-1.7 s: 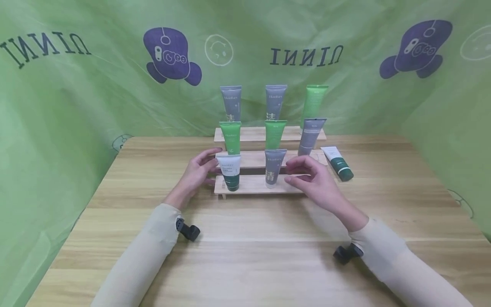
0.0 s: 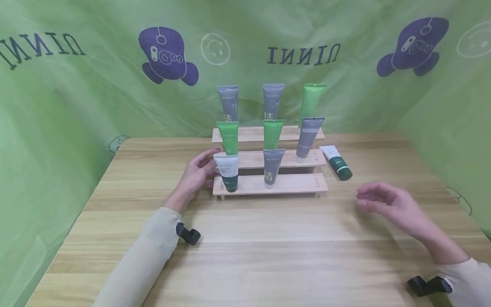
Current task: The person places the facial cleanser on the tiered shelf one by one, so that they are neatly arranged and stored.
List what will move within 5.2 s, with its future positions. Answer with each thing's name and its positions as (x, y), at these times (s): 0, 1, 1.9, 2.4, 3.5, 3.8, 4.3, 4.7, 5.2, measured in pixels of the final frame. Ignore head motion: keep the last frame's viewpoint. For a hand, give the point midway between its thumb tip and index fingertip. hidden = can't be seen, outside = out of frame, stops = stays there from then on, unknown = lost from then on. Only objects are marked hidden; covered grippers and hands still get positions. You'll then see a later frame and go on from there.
white and dark green cleanser tube: (336, 163) (336, 163) (336, 163) (332, 162) (334, 163) (339, 164) (344, 165) (351, 168) (350, 173)
right hand: (362, 199) (362, 165) (347, 155) (338, 158) (337, 163) (343, 161) (349, 163) (358, 168) (358, 174)

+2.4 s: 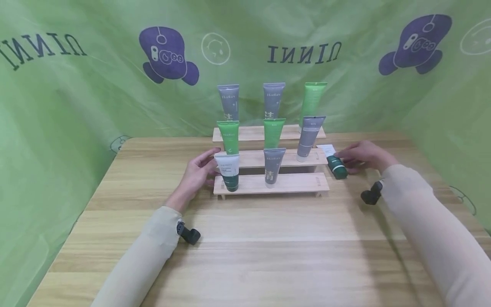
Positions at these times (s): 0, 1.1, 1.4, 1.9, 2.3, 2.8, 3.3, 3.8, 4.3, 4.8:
white and dark green cleanser tube: (333, 161) (335, 163) (340, 163) (346, 164) (353, 168) (353, 173) (336, 178) (318, 174) (309, 170) (307, 168)
right hand: (340, 157) (338, 162) (344, 161) (351, 162) (359, 167) (360, 174) (342, 180) (324, 174) (315, 169) (313, 168)

